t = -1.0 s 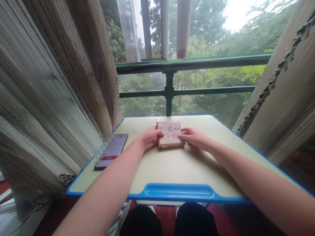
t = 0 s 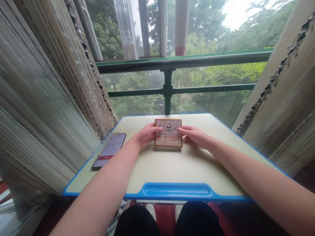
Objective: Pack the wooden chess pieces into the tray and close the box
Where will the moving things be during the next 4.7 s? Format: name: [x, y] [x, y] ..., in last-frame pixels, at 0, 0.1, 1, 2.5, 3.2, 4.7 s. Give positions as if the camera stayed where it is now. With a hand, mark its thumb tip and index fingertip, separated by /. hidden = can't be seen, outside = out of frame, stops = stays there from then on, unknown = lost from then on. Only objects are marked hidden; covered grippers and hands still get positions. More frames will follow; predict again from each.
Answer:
Chinese chess box: [168, 134] [169, 134] [167, 136] [170, 124] stops
left hand: [164, 129]/[166, 124] [163, 129]/[166, 124] [161, 123]/[164, 125] [165, 126]/[168, 127] [164, 124]/[167, 126] [162, 125]/[163, 127]

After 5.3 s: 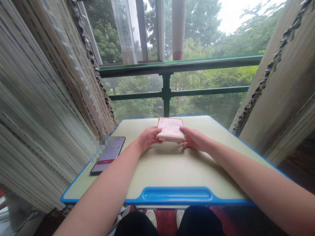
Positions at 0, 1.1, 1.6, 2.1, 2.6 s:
Chinese chess box: [171, 128] [169, 140] [170, 139] [166, 129] [167, 130]
left hand: [163, 129]/[165, 129] [161, 126]/[163, 129] [161, 126]/[163, 126] [155, 122]/[157, 122] [155, 122]/[159, 123]
right hand: [178, 128]/[175, 132] [176, 135]/[171, 134] stops

